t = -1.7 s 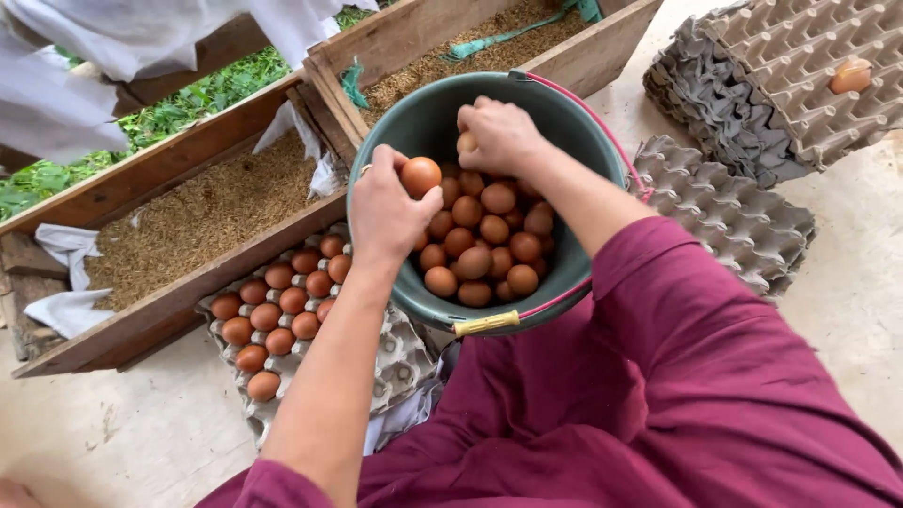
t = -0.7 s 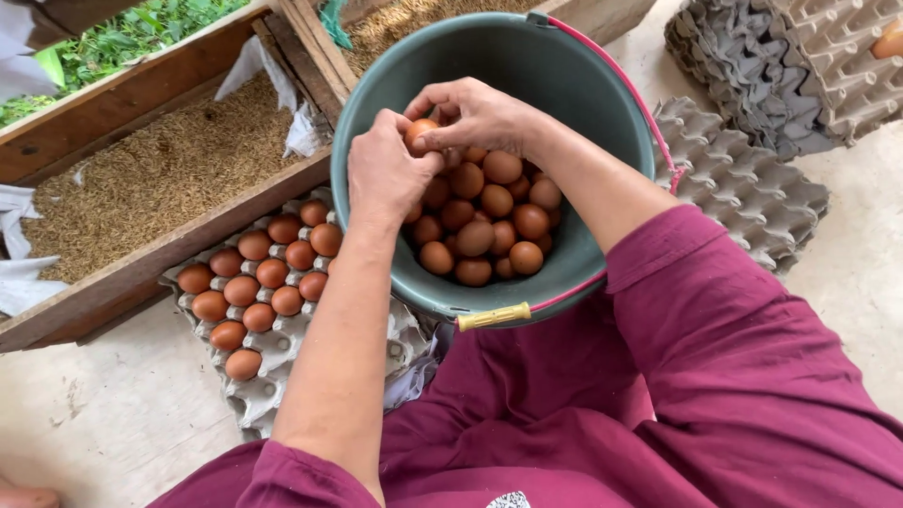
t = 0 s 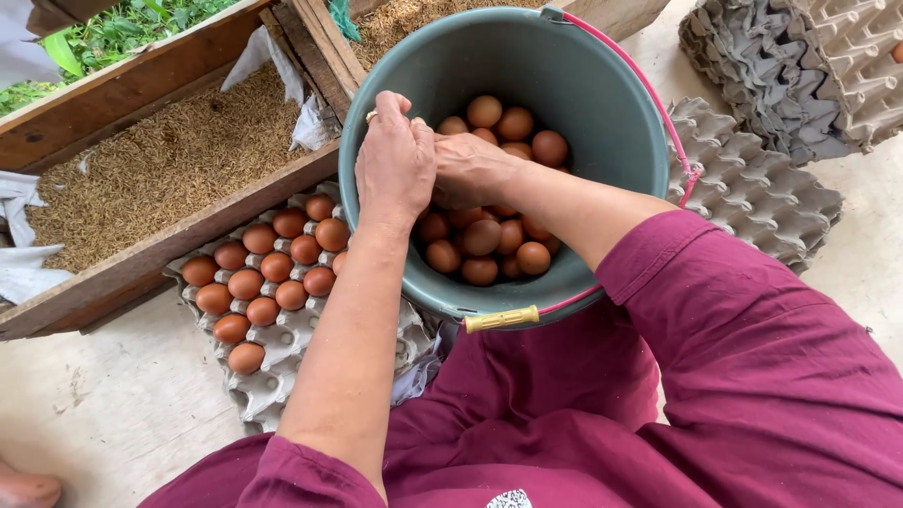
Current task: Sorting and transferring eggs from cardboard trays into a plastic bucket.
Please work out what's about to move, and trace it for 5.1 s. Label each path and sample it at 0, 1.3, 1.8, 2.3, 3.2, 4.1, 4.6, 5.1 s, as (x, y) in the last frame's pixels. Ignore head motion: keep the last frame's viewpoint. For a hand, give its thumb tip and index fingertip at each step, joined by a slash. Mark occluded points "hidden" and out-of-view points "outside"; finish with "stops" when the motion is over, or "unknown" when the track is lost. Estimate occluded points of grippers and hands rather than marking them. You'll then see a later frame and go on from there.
brown egg: (246, 358) (246, 358) (246, 358) (245, 357) (243, 355) (236, 347) (320, 257) (505, 136)
brown egg: hidden hidden (331, 309) (327, 272) (341, 263) (489, 271) hidden hidden
left hand: (411, 121)/(406, 107) (413, 167)/(396, 144) (283, 285)/(294, 260) (240, 360)/(233, 346) (259, 348)/(220, 357) (255, 343)/(216, 352) (347, 266)/(292, 254) (515, 155)/(502, 113)
right hand: (429, 182)/(411, 165) (426, 168)/(425, 155) (431, 114)/(416, 105) (328, 311)/(318, 302) (334, 274)/(343, 263) (450, 250)/(457, 233) (547, 169)/(544, 162) (537, 177)/(538, 167)

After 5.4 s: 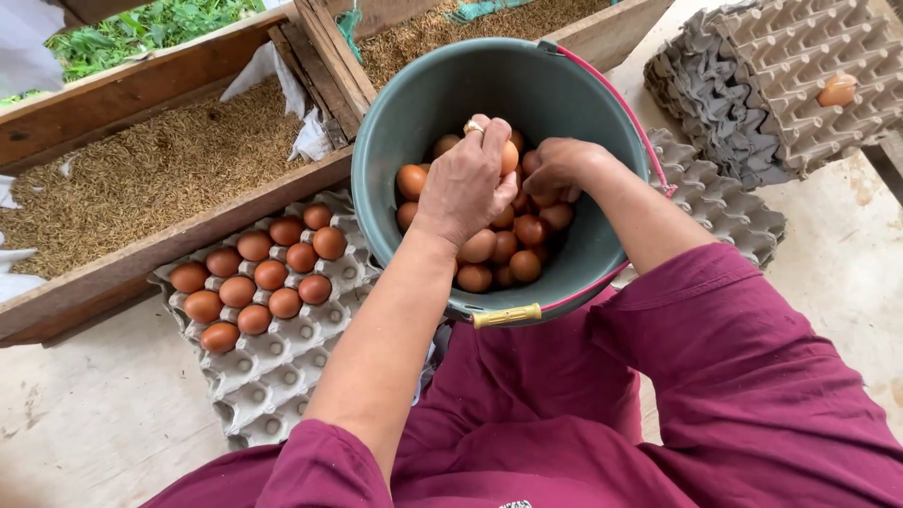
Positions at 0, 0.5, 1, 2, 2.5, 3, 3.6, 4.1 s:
left hand: (511, 176)/(504, 132) (513, 183)/(504, 141) (488, 205)/(495, 188) (503, 225)/(508, 211) (506, 167)/(511, 152) (261, 382)/(265, 366) (237, 345)/(201, 334) (241, 344)/(206, 334)
right hand: (524, 190)/(541, 186) (520, 154)/(527, 152) (533, 214)/(528, 193) (554, 265)/(545, 214) (541, 160)/(552, 153) (330, 371)/(319, 376) (308, 314)/(280, 302) (305, 304)/(291, 285)

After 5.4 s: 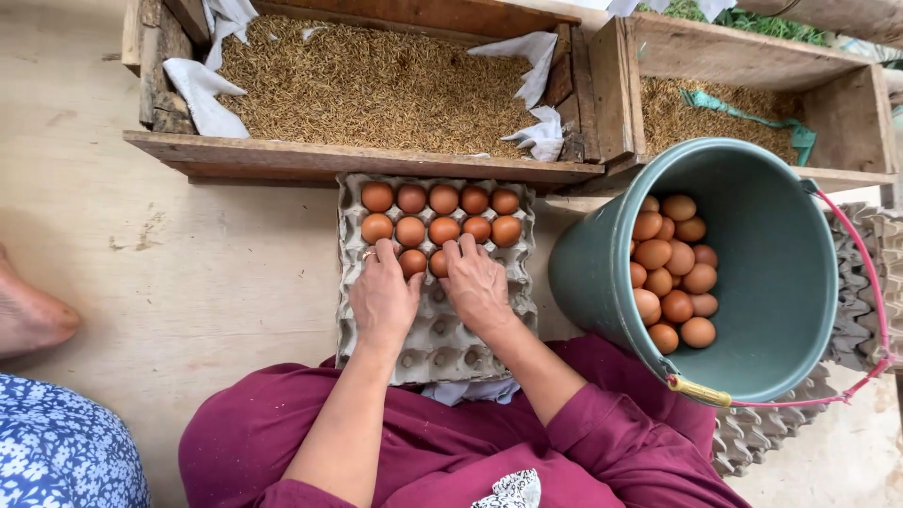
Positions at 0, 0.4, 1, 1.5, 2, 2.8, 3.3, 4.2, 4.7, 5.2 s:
brown egg: hidden hidden (376, 283) (600, 276) (694, 248) (695, 250) (688, 249) hidden hidden hidden
brown egg: (412, 262) (414, 264) (397, 263) (625, 253) (716, 243) (723, 239) (714, 240) (704, 241) (705, 235) (691, 225)
brown egg: (440, 262) (467, 327) (739, 214) (697, 231) (696, 232) (694, 235) (694, 235) hidden hidden hidden
left hand: (420, 278)/(395, 259) (432, 273)/(393, 266) (409, 274)/(387, 263) (653, 276)/(633, 237) (740, 269)/(724, 235) (741, 263)/(734, 229) (731, 264)/(724, 230) (730, 238)/(739, 237) (744, 238)/(749, 217) (733, 255)/(767, 190)
right hand: (445, 281)/(453, 259) (471, 347)/(483, 317) (731, 230)/(765, 215) (699, 244)/(717, 236) (702, 244)/(712, 228) (701, 263)/(710, 240) (712, 255)/(724, 239) (640, 277)/(650, 240) (648, 246)/(666, 231) (700, 231)/(703, 206)

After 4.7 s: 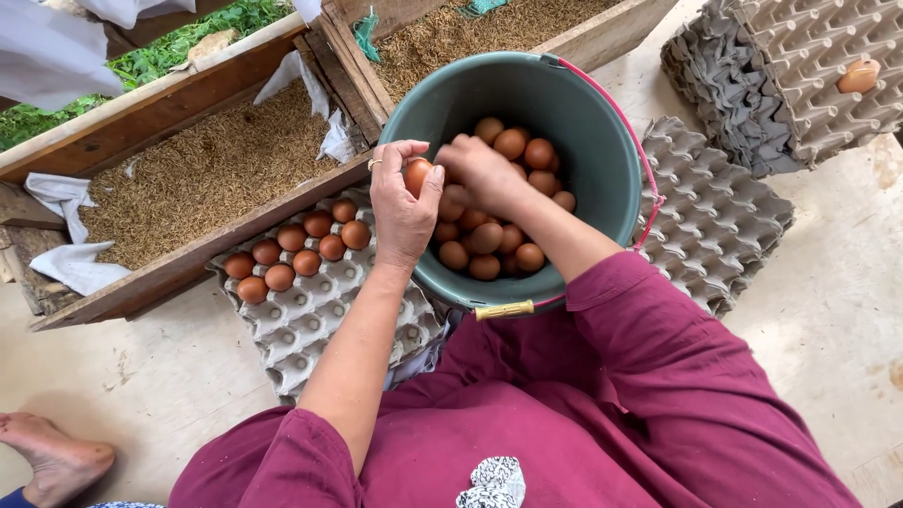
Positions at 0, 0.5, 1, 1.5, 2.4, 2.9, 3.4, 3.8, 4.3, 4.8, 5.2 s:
brown egg: (418, 176) (442, 158) (437, 148) (435, 145) hidden hidden hidden hidden hidden hidden hidden
brown egg: (251, 289) (251, 289) (251, 289) (251, 289) (251, 289) (253, 286) (264, 277) (234, 285) (253, 298) (337, 295) (475, 195)
brown egg: (279, 277) (279, 277) (279, 277) (279, 277) (279, 277) (280, 274) (293, 306) (307, 342) (555, 157) (545, 154) (536, 151)
left hand: (437, 165)/(424, 147) (442, 183)/(417, 117) (418, 188)/(399, 124) (416, 184)/(408, 130) (292, 310)/(289, 292) (269, 305)/(237, 290) (267, 289)/(240, 291) (237, 294)/(211, 291) (263, 308)/(239, 297) (359, 317)/(324, 291) (493, 220)/(460, 171)
right hand: (438, 190)/(443, 169) (432, 167)/(429, 142) (433, 167)/(439, 143) (435, 165)/(438, 136) (354, 374)/(341, 380) (281, 306)/(267, 284) (274, 286)/(267, 277) (297, 371)/(292, 343) (556, 182)/(560, 152) (557, 149)/(553, 156) (526, 172)/(523, 151)

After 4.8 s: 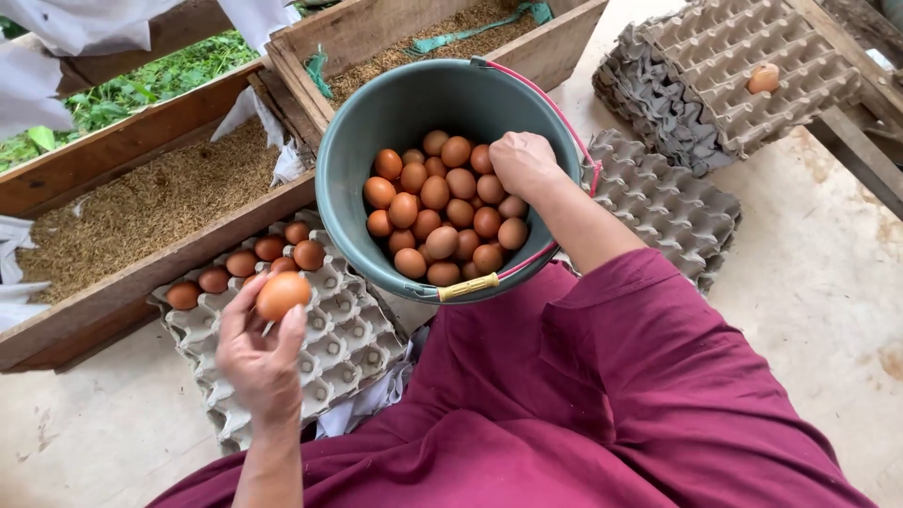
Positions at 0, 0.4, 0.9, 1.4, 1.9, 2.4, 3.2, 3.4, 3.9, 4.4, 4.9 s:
brown egg: (284, 295) (423, 184) (400, 196) (397, 188) (397, 188) (397, 188) hidden hidden hidden hidden hidden
brown egg: (495, 158) (482, 150) (469, 184) (434, 231) (424, 239) hidden hidden hidden hidden hidden hidden
brown egg: (308, 254) (308, 254) (308, 254) (308, 254) (308, 254) (308, 254) (308, 254) (308, 255) (308, 257) (306, 255) (222, 321)
left hand: (302, 304)/(263, 279) (435, 193)/(398, 146) (407, 177)/(388, 140) (355, 180)/(352, 149) (352, 178)/(350, 147) (351, 177)/(352, 147) (321, 200)/(325, 169) (271, 272)/(271, 246) (275, 296)/(242, 286) (274, 282)/(238, 293) (268, 284)/(236, 294)
right hand: (509, 160)/(506, 168) (469, 158)/(466, 143) (465, 197)/(452, 172) (443, 235)/(418, 220) (430, 246)/(407, 227) (411, 248)/(406, 222) (387, 178)/(379, 166) (302, 278)/(286, 282) (299, 274)/(288, 256) (297, 260)/(294, 237) (247, 306)/(220, 302)

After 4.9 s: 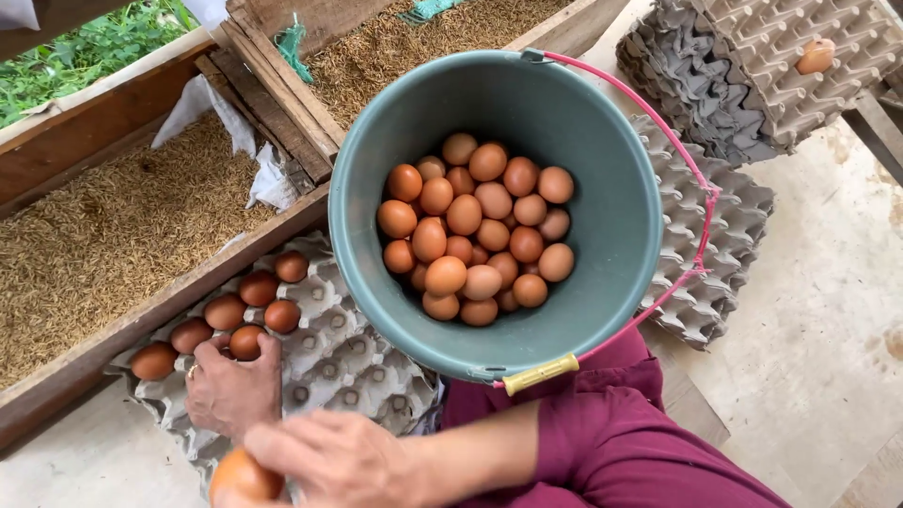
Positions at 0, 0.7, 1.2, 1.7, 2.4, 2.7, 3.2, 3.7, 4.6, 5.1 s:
brown egg: (247, 341) (353, 352) (480, 245) hidden hidden hidden hidden hidden hidden hidden
brown egg: (243, 480) (523, 262) (509, 245) (485, 227) (489, 247) (491, 248) (500, 259) (500, 259) hidden hidden
left hand: (261, 336)/(221, 353) (389, 379)/(336, 330) (503, 264)/(471, 232) (466, 254)/(465, 249) (448, 272)/(453, 261) (469, 283)/(480, 244) (460, 273)/(463, 260) (476, 282)/(476, 277) (487, 276)/(518, 256) (282, 432)/(295, 413)
right hand: (280, 467)/(239, 467) (535, 282)/(515, 253) (510, 267)/(493, 218) (490, 254)/(479, 216) (489, 278)/(483, 236) (504, 276)/(497, 227) (514, 280)/(507, 237) (515, 283)/(505, 239) (496, 261)/(470, 230) (350, 474)/(320, 490)

